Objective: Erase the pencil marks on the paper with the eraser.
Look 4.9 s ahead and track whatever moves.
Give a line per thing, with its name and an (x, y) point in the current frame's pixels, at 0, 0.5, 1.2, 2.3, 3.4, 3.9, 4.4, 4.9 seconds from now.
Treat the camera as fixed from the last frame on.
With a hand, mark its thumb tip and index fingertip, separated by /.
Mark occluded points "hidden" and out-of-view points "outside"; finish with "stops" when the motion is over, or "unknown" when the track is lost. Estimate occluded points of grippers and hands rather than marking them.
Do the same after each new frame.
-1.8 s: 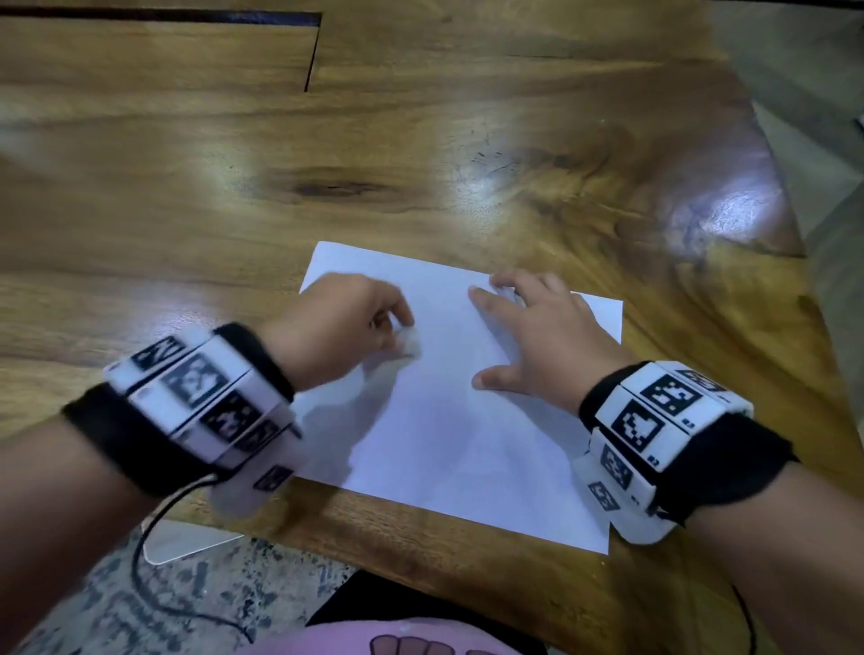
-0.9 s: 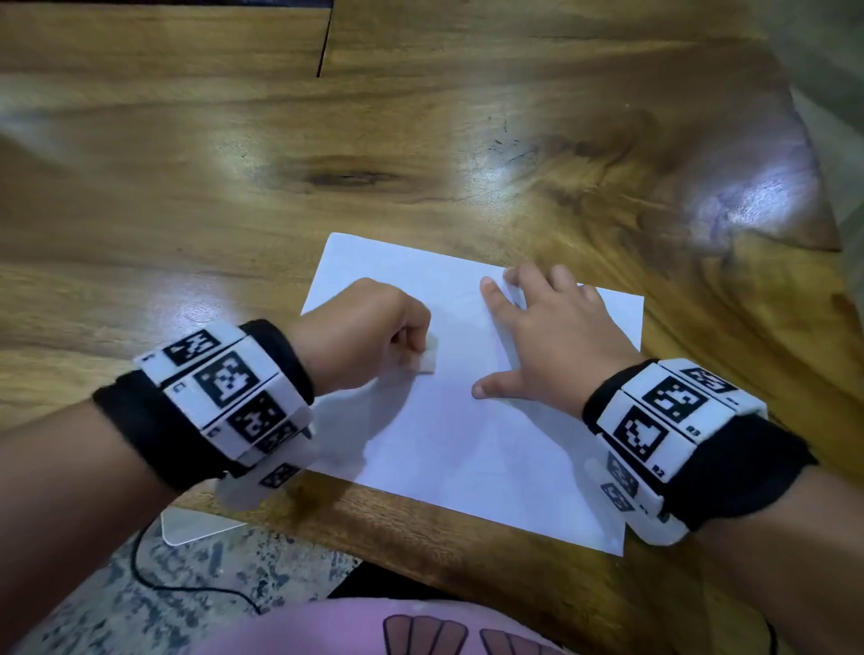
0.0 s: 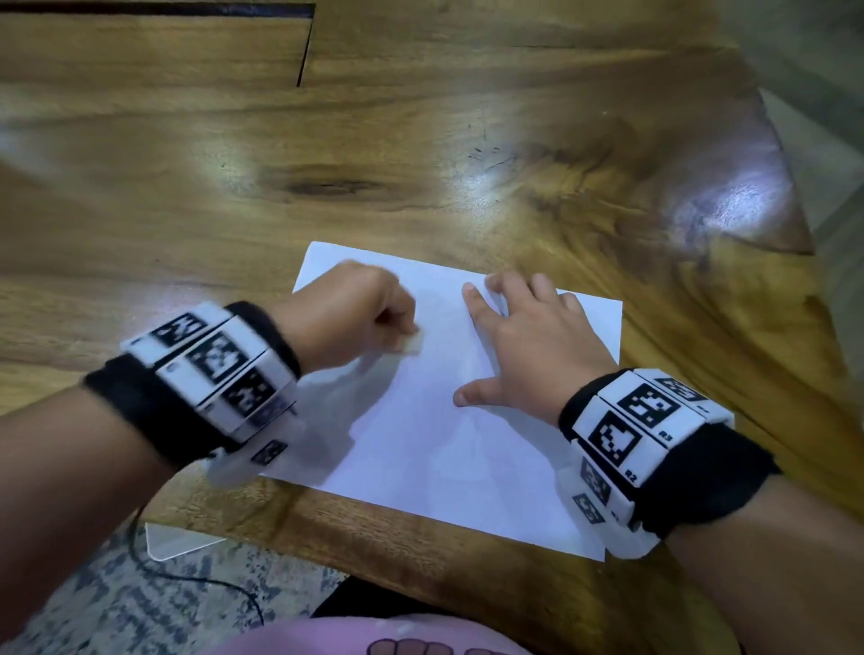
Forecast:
small white eraser: (409, 343) (401, 357) (445, 294) (455, 322) (434, 370) (421, 378) (449, 288) (450, 286)
left hand: (413, 340)/(404, 333) (406, 359)/(397, 351) (441, 291)/(445, 288) (450, 313)/(456, 308) (433, 367)/(428, 361) (430, 375)/(415, 372) (441, 281)/(449, 273) (447, 279)/(451, 275)
right hand: (445, 393)/(463, 273) (444, 394)/(462, 275) (445, 396)/(461, 275) (445, 396)/(471, 272) (456, 401)/(472, 272) (455, 400)/(472, 273) (479, 397)/(494, 274) (465, 403)/(496, 272)

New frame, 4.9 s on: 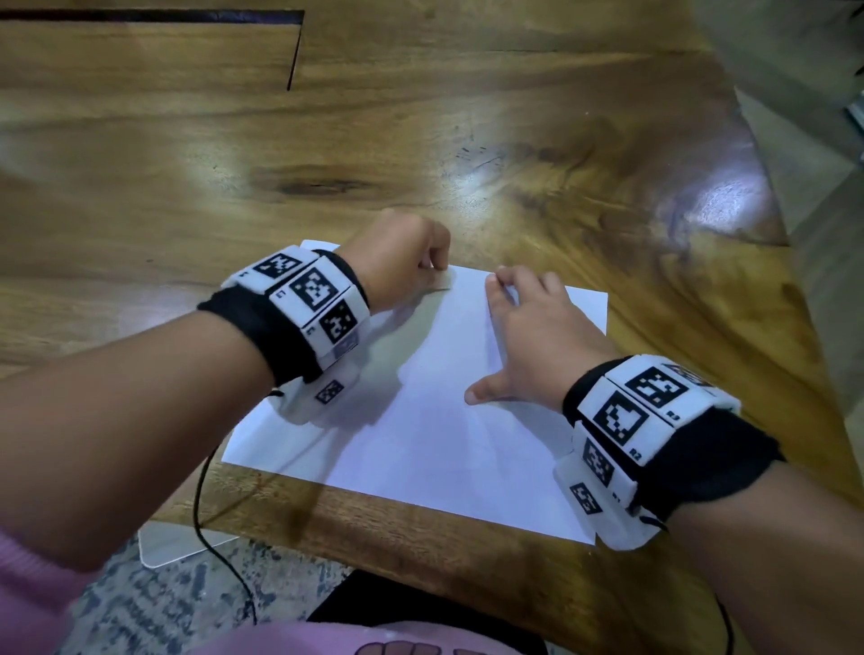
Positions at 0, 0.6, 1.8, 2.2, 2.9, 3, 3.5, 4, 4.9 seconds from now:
small white eraser: (440, 281) (464, 353) (410, 414) (406, 382) (415, 358) (418, 356) (434, 354) (428, 391) (397, 394)
left hand: (438, 274)/(441, 270) (457, 342)/(462, 345) (418, 413)/(408, 412) (423, 383)/(407, 382) (423, 360)/(422, 348) (427, 356)/(424, 345) (443, 352)/(439, 343) (436, 389)/(428, 383) (399, 396)/(409, 385)
right hand: (457, 395)/(486, 267) (456, 397)/(484, 270) (449, 398)/(487, 270) (451, 398)/(487, 270) (450, 401)/(486, 272) (449, 407)/(486, 270) (446, 409)/(488, 271) (446, 409)/(487, 272) (449, 418)/(461, 283)

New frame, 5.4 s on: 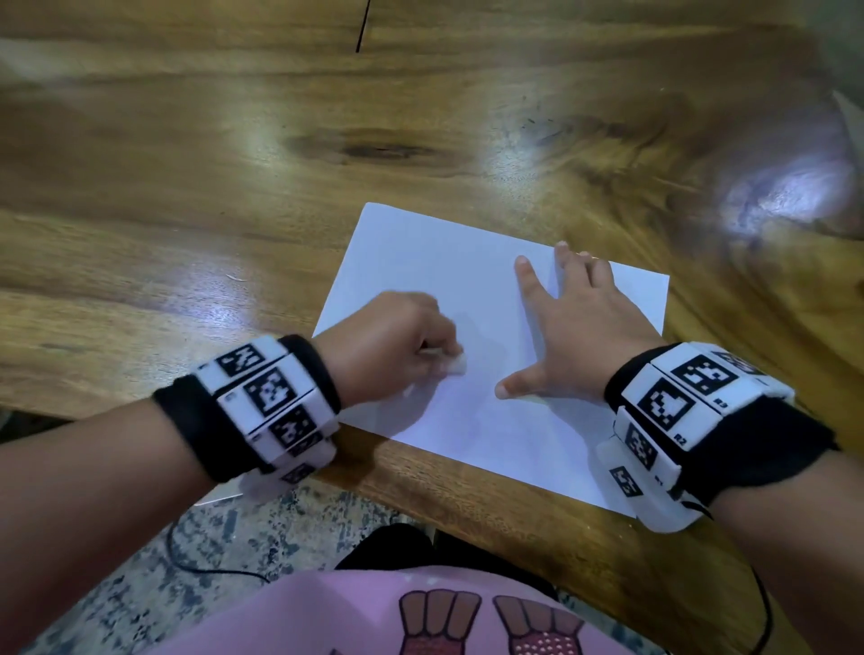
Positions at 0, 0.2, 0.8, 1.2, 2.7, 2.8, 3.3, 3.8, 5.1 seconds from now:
small white eraser: (452, 363) (448, 383) (434, 382) (425, 375) (435, 411) (449, 397) (476, 360) (444, 417) (459, 430)
left hand: (457, 366)/(454, 360) (457, 384)/(449, 380) (426, 371)/(444, 372) (426, 374)/(433, 369) (434, 401)/(443, 402) (448, 380)/(460, 383) (480, 361)/(477, 360) (443, 411)/(451, 411) (464, 421)/(459, 428)
right hand: (491, 390)/(522, 255) (489, 389)/(524, 253) (491, 391)/(522, 256) (491, 390)/(522, 255) (491, 390)/(525, 254) (490, 390)/(523, 255) (489, 390)/(522, 255) (542, 394)/(546, 259) (540, 393)/(548, 258)

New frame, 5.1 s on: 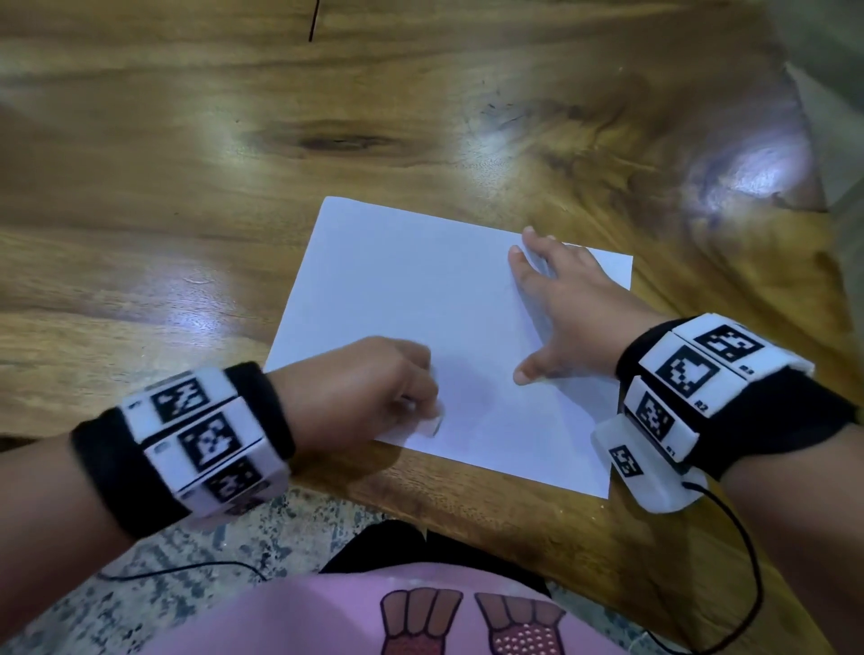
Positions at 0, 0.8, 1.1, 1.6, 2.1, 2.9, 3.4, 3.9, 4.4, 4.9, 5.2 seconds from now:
small white eraser: (428, 423) (471, 401) (469, 339) (446, 357) (473, 342) (488, 355) (494, 367) (487, 418) (481, 432) (457, 422) (441, 411)
left hand: (432, 413)/(427, 421) (475, 393)/(475, 398) (471, 339)/(474, 334) (450, 360)/(448, 358) (478, 342)/(474, 341) (485, 353)/(489, 360) (490, 362)/(489, 371) (488, 420)/(482, 429) (476, 426)/(473, 435) (449, 399)/(462, 395) (447, 406)/(445, 414)

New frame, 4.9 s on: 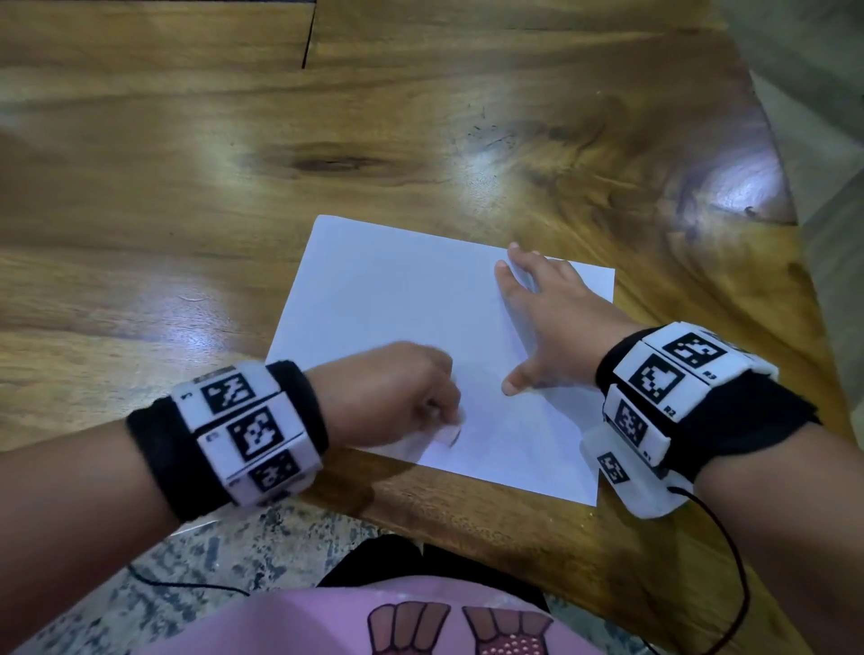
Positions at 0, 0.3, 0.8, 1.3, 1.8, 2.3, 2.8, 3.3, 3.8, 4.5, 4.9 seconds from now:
small white eraser: (448, 434) (432, 422) (414, 438) (470, 440) (464, 452) (490, 271) (502, 288) (505, 273) (507, 266) (499, 291) (493, 285)
left hand: (440, 410)/(453, 406) (438, 417)/(436, 425) (411, 428)/(421, 435) (468, 428)/(482, 433) (460, 440)/(470, 444) (483, 269)/(490, 256) (494, 285)/(506, 278) (497, 270)/(506, 260) (504, 264)/(510, 253) (493, 292)/(497, 284) (490, 285)/(495, 277)
right hand: (498, 390)/(497, 258) (499, 391)/(498, 259) (500, 389)/(500, 258) (498, 390)/(498, 257) (500, 383)/(523, 250) (502, 376)/(520, 252) (501, 375)/(528, 247) stops

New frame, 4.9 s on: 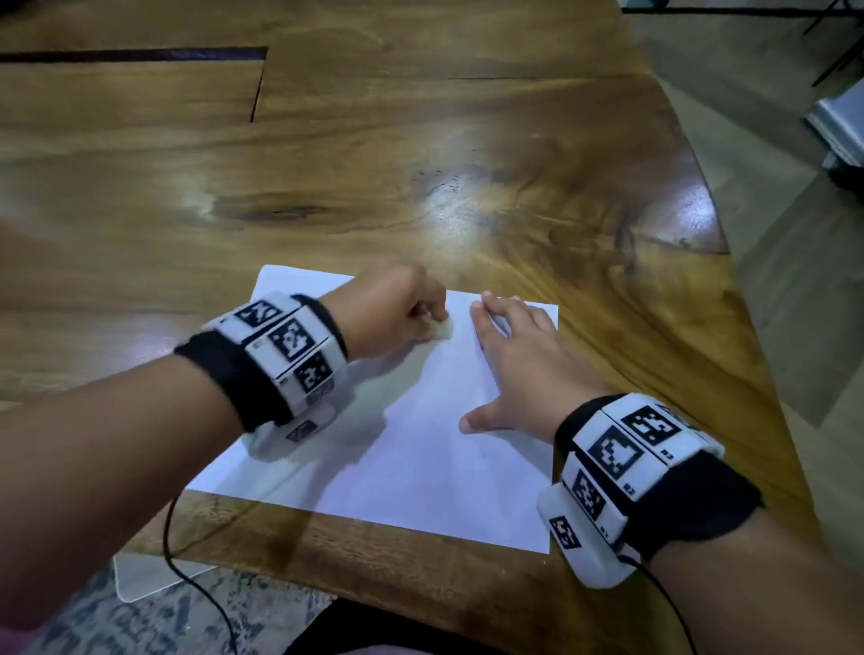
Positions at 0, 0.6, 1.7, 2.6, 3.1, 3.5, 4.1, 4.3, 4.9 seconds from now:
small white eraser: (437, 328) (437, 390) (436, 376) (465, 371) (469, 363) (484, 319) (484, 332) (482, 343) (467, 385)
left hand: (434, 328)/(439, 319) (431, 383)/(441, 377) (430, 371)/(441, 377) (460, 359)/(468, 358) (460, 351)/(467, 356) (485, 319)/(483, 316) (479, 326)/(488, 319) (477, 341)/(477, 334) (459, 380)/(467, 376)
right hand: (448, 422)/(470, 292) (451, 422)/(470, 290) (470, 415)/(490, 292) (469, 419)/(488, 295) (474, 416)/(514, 291) (476, 435)/(523, 297) stops

